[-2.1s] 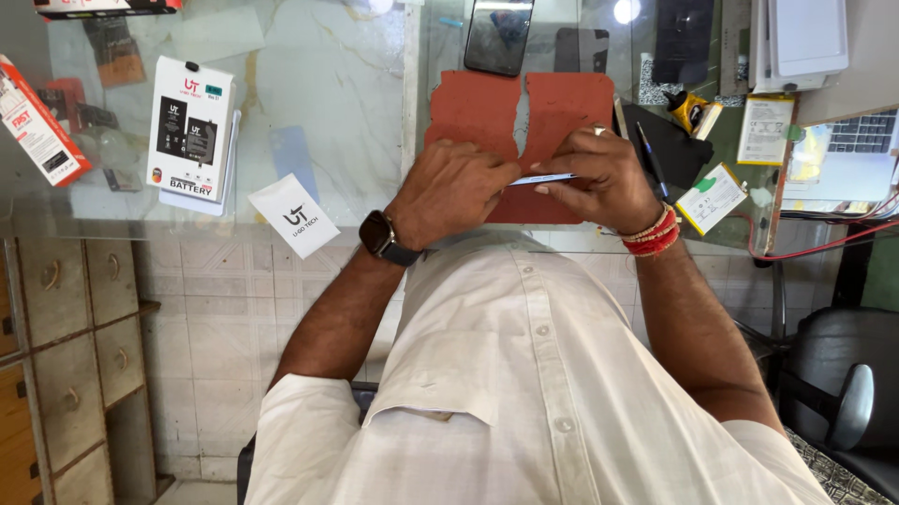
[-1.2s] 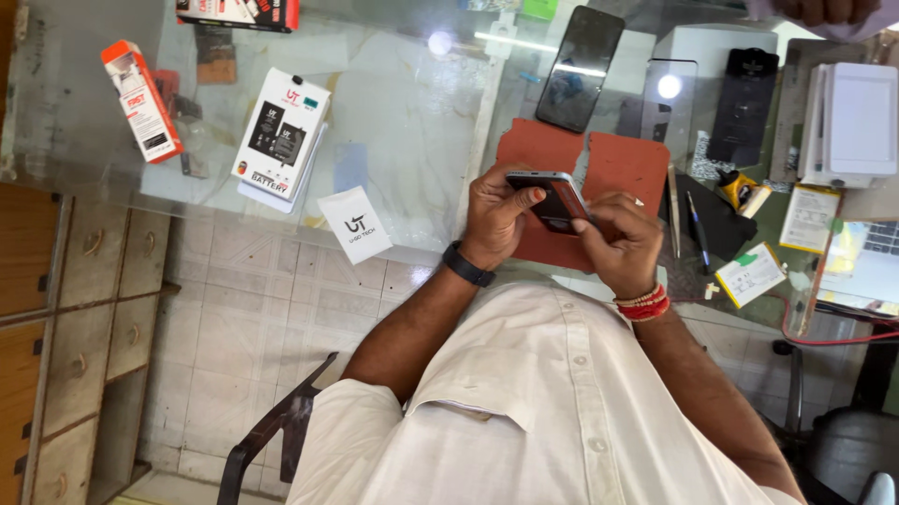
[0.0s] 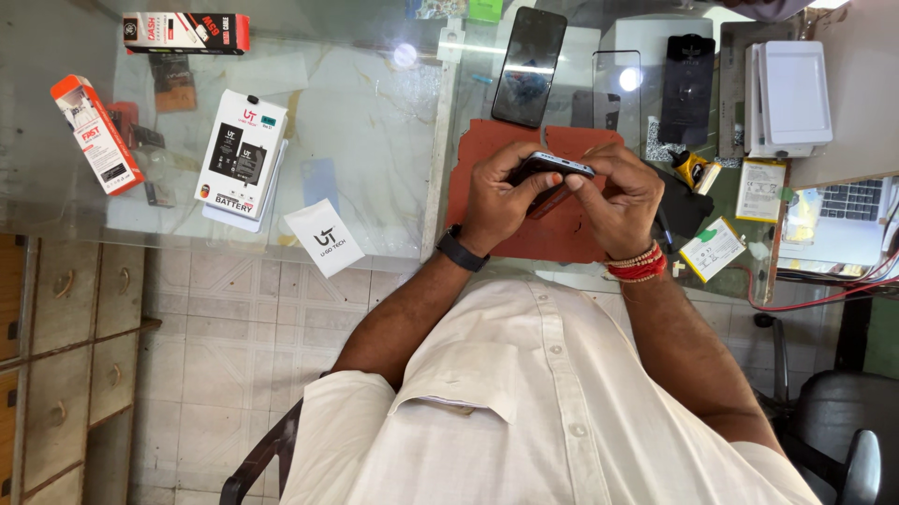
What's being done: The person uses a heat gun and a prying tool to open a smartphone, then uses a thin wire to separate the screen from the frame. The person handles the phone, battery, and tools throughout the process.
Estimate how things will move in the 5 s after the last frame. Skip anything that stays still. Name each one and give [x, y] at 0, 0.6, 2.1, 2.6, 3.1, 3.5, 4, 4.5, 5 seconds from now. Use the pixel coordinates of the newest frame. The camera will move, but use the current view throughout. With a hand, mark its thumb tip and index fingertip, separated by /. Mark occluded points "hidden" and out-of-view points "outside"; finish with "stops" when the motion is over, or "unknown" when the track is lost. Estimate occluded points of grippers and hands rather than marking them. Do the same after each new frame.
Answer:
smartphone with black and orange screen film: [552, 178] [575, 191] [552, 183] [554, 184] [553, 187] [559, 186] [566, 197] [552, 207] [552, 203]
left hand: [558, 175]/[553, 157] [576, 196]/[582, 177] [542, 170]/[545, 157] [547, 169]/[548, 156] [547, 175]/[547, 158] [552, 189]/[551, 141] [546, 193]/[546, 197] [539, 200]/[540, 210] [554, 200]/[557, 201]
right hand: [567, 178]/[574, 167] [583, 197]/[591, 191] [551, 174]/[563, 166] [553, 172]/[564, 165] [570, 190]/[586, 182] [583, 189]/[599, 180] [589, 211]/[614, 185] [569, 218]/[582, 207] [582, 216]/[592, 206]

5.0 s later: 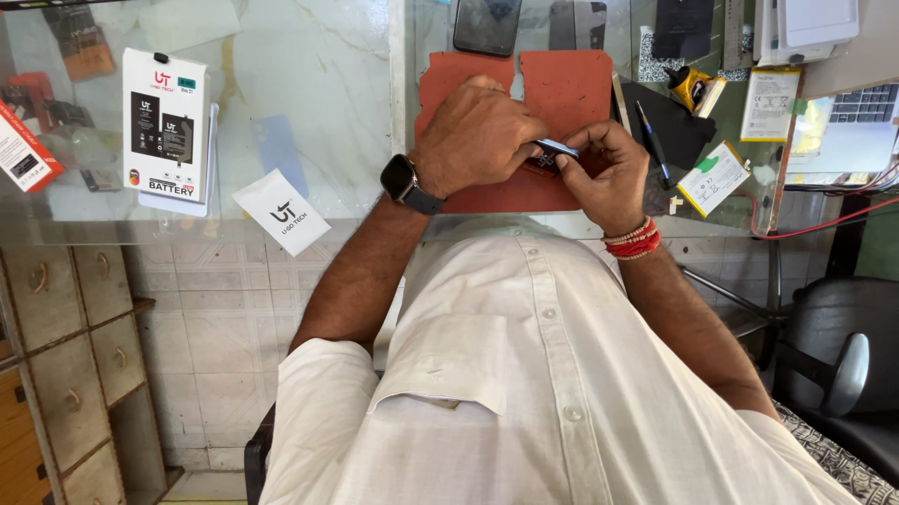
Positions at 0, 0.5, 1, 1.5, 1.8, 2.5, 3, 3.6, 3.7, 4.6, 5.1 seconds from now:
smartphone with black and orange screen film: [527, 146] [511, 140] [510, 139] [509, 142] [511, 143] [520, 141] [520, 134] [535, 99] [533, 96] [510, 132] [502, 142]
left hand: [528, 143]/[531, 143] [546, 141]/[555, 139] [556, 148]/[550, 147] [561, 151]/[554, 151] [559, 156]/[555, 155] [518, 131]/[552, 81] [505, 128]/[546, 67] [528, 107]/[515, 78] [526, 102]/[516, 77] [485, 111]/[482, 74] [478, 130]/[484, 112]
right hand: [563, 157]/[573, 144] [561, 156]/[569, 144] [574, 161]/[582, 148] [566, 157]/[576, 149] [567, 161]/[575, 152] [537, 148]/[537, 134] [544, 140]/[542, 128] [566, 112]/[569, 104] [565, 115]/[568, 104] [538, 142]/[537, 122] [530, 152]/[523, 138]

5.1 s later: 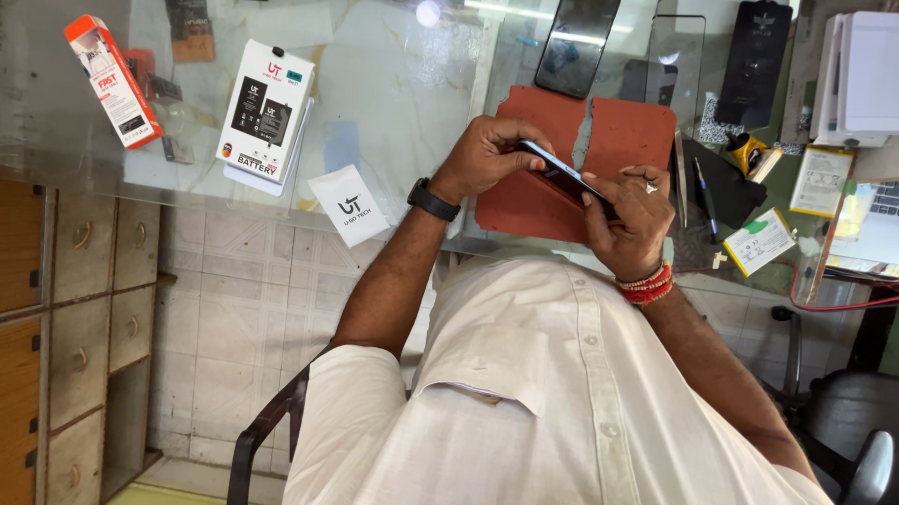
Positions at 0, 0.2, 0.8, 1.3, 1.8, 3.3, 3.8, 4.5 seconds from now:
right hand: [590, 192]/[588, 177] [586, 193]/[584, 181] [583, 192]/[577, 172] stops

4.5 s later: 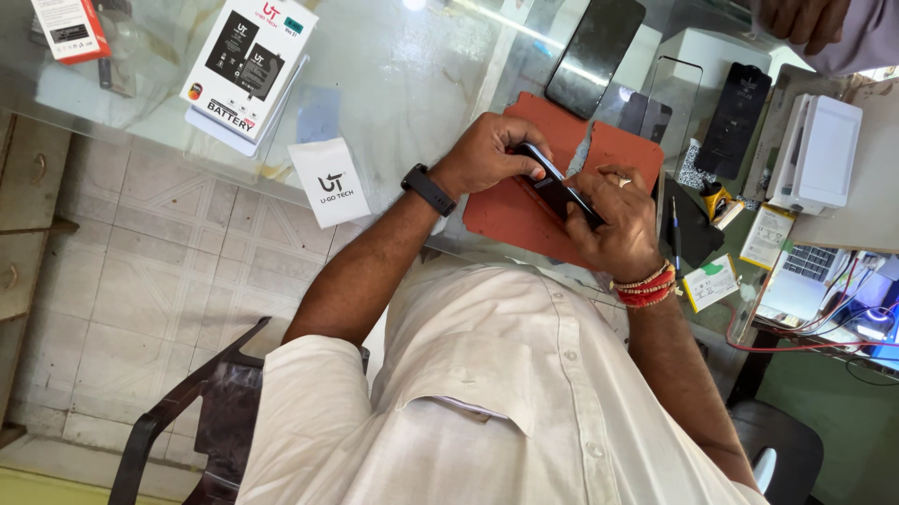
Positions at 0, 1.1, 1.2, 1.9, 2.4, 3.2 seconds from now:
smartphone with black and orange screen film: [558, 187] [556, 187] [555, 188] [558, 189] [571, 180] [616, 146]
left hand: [545, 171]/[551, 159] [544, 172]/[551, 159] [545, 172]/[552, 159] [547, 174]/[552, 161] [566, 155]/[571, 94] [613, 165]/[616, 161]
right hand: [574, 205]/[571, 183] [575, 205]/[570, 183] [575, 205]/[571, 182] [578, 206]/[572, 185] [594, 192]/[631, 141] [641, 170]/[681, 127]

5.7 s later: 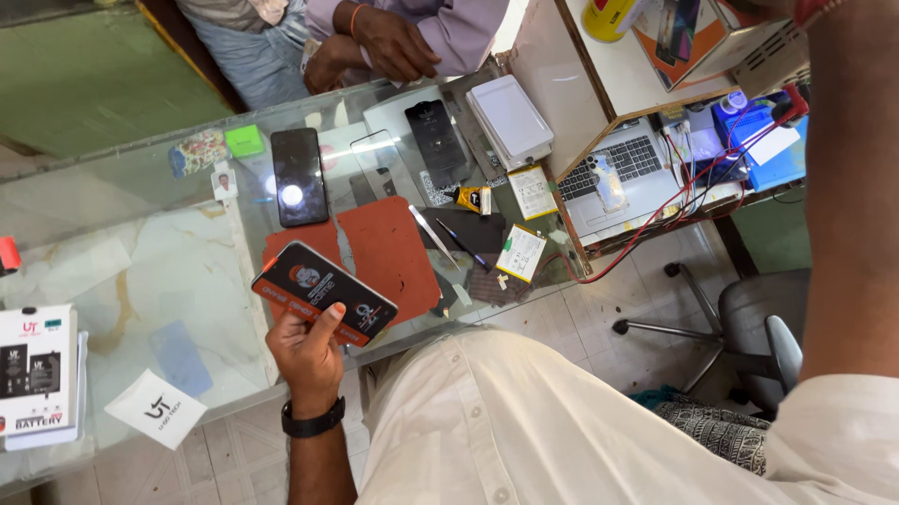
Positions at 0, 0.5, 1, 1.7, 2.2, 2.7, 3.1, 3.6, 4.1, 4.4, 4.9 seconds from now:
smartphone with black and orange screen film: [324, 293] [309, 307] [247, 317] [71, 409] [89, 369] [95, 346] [134, 348] [244, 316] [229, 295] [220, 268] [287, 293]
single yellow rubber band: hidden hidden hidden hidden hidden hidden [232, 309] [246, 298] [260, 287] [301, 251] [314, 302]
left hand: [335, 307]/[330, 303] [321, 317]/[313, 311] [258, 329]/[248, 321] [90, 417]/[84, 414] [104, 386]/[100, 378] [109, 364]/[104, 357] [145, 362]/[145, 346] [238, 331]/[251, 307] [227, 308]/[234, 291] [225, 282]/[227, 269] [304, 302]/[306, 290]

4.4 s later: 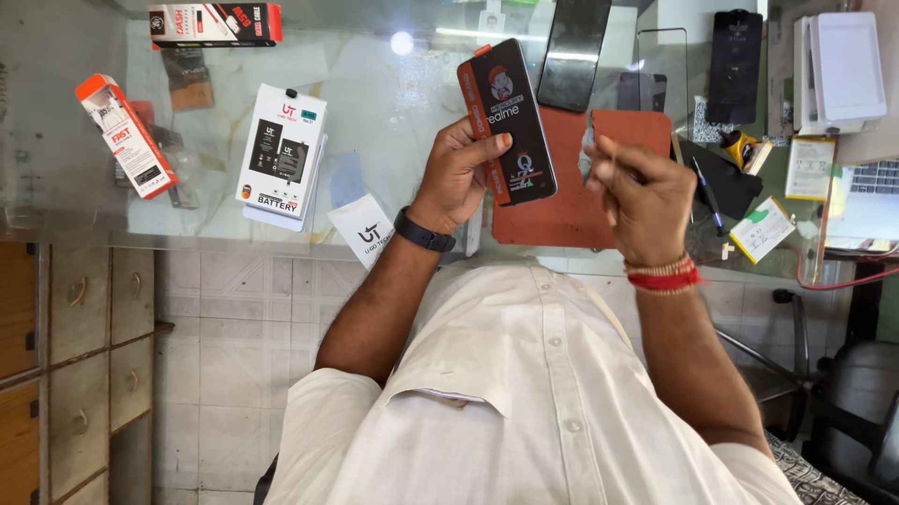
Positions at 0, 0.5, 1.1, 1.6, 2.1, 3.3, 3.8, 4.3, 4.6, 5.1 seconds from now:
smartphone with black and orange screen film: [507, 122] [568, 176] [549, 149] [520, 43] [557, 55] [575, 165] [550, 170] [499, 204] [364, 197] [420, 197]
single yellow rubber band: [591, 137] [592, 197] [562, 158] [628, 143] [634, 128] [592, 171] [550, 167] [434, 185] [366, 196] [425, 195]
left hand: [507, 139]/[512, 126] [565, 191]/[571, 179] [547, 166]/[552, 152] [509, 52]/[510, 33] [556, 82]/[556, 59] [565, 186]/[572, 173] [544, 217]/[556, 153] [498, 222]/[488, 198] [376, 202]/[368, 193] [416, 194]/[417, 181]
right hand: [597, 171]/[597, 144] [568, 224]/[588, 140] [583, 196]/[572, 183] [731, 232]/[740, 242] [768, 182]/[716, 92] [637, 168]/[634, 135] [587, 187]/[601, 176] [522, 196]/[515, 183] [491, 188]/[484, 183] [490, 154]/[492, 152]

